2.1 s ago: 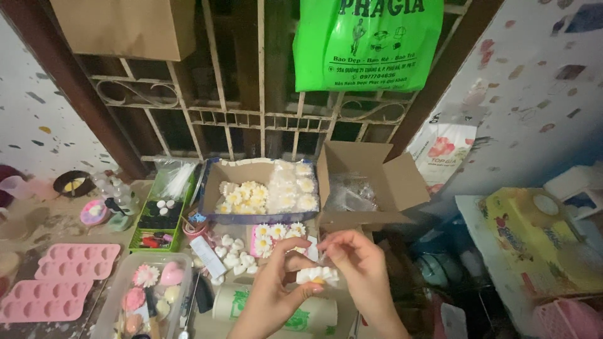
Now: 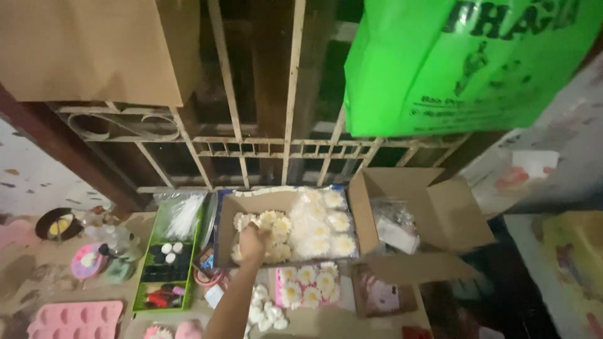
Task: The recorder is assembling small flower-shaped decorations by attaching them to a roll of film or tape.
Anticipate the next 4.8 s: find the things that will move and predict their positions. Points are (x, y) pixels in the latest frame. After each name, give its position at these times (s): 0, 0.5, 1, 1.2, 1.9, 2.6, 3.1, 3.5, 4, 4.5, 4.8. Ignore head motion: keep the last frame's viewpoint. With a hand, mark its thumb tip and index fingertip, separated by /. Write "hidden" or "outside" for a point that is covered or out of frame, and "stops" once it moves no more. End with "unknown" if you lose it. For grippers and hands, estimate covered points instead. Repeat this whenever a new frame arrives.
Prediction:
left hand: (269, 235)/(256, 231) outside outside (279, 338)/(279, 335) outside outside outside outside outside outside outside

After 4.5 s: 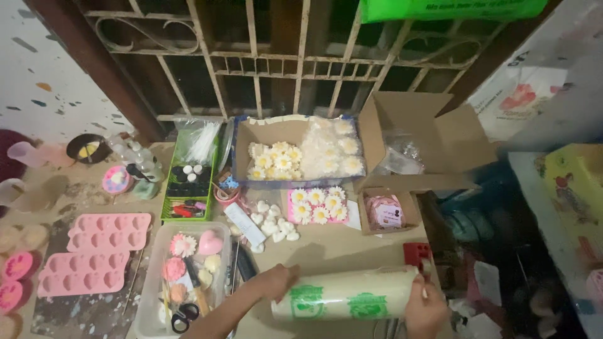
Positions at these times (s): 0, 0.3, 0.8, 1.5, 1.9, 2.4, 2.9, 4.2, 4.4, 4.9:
roll of plastic film with green print: (344, 295) (361, 290) (331, 297) (324, 288) (321, 281) (321, 285) (323, 292) stops
white daisy decoration with yellow center: hidden hidden hidden hidden hidden (320, 213) hidden (301, 262) stops
left hand: (285, 288)/(293, 275) (300, 277)/(302, 270) (301, 259)/(312, 248) (304, 272)/(307, 260) (303, 265)/(307, 253) (299, 257)/(310, 245) (308, 245)/(313, 238) (289, 241)/(287, 243) (288, 256)/(285, 259) (290, 252)/(290, 255)
right hand: (417, 279)/(416, 287) (439, 277)/(439, 295) (391, 288)/(382, 290) (327, 230)/(330, 221) (297, 215)/(302, 191) (320, 223)/(323, 204) (308, 240)/(299, 237) (301, 271)/(298, 262) stops

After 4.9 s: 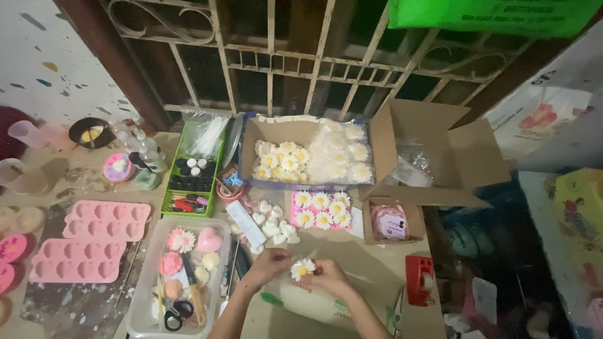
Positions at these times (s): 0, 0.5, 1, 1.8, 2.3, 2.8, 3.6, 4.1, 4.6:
metal scissors: (398, 314) (398, 314) (398, 314) (398, 314) hidden hidden (348, 310) (329, 311) (312, 309)
left hand: (290, 259)/(290, 262) (293, 259)/(293, 259) (294, 267)/(298, 264) (299, 262)/(296, 271) (296, 263)/(299, 267) (299, 265)/(302, 268) (301, 261)/(299, 259) (303, 255)/(300, 254) (304, 251)/(302, 251)
right hand: (302, 280)/(300, 273) (300, 282)/(300, 273) (300, 279)/(302, 261) (316, 276)/(324, 257) unknown

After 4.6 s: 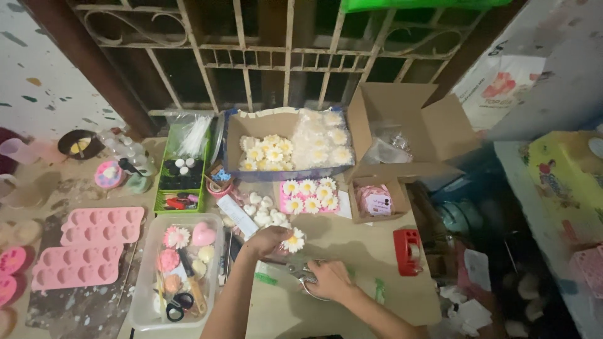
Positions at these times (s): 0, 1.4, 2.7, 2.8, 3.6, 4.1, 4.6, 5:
white daisy decoration with yellow center: (293, 241) (375, 198) (404, 241) (404, 239) (398, 261) (374, 210) (362, 184) (364, 183)
metal scissors: (297, 271) (416, 279) (416, 279) (416, 279) hidden hidden hidden hidden
left hand: (293, 232)/(292, 234) (369, 183)/(374, 195) (421, 230)/(421, 241) (422, 231)/(415, 239) (395, 238)/(407, 235) (368, 211)/(377, 207) (367, 188)/(357, 176) (363, 184)/(357, 173)

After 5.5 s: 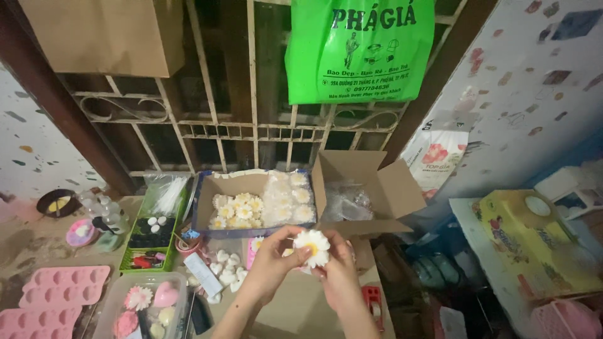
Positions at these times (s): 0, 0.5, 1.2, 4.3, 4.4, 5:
roll of plastic film with green print: outside outside outside outside (270, 316) outside
left hand: (310, 250)/(308, 239) (316, 264)/(312, 246) (318, 259)/(293, 222) (200, 250)/(195, 251) (196, 286)/(192, 290) (293, 334)/(286, 313)
right hand: (318, 250)/(319, 237) (325, 259)/(315, 262) (329, 261)/(332, 243) unknown

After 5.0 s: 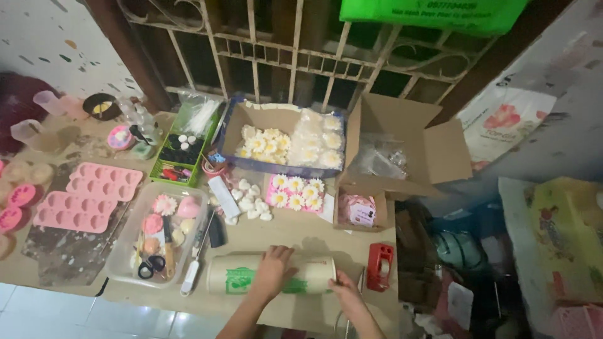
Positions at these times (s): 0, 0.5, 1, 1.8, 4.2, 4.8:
roll of plastic film with green print: (271, 275) (281, 288) (280, 302) (278, 309) (213, 238) (292, 231)
left hand: (293, 269)/(290, 250) (298, 267)/(295, 264) (293, 271)/(293, 266) (298, 262)/(298, 260) (288, 277)/(290, 276) (294, 266)/(293, 265)
right hand: (328, 280)/(329, 272) (326, 286)/(326, 280) (324, 289)/(326, 279) (316, 276)/(311, 276) (339, 277)/(338, 263) unknown

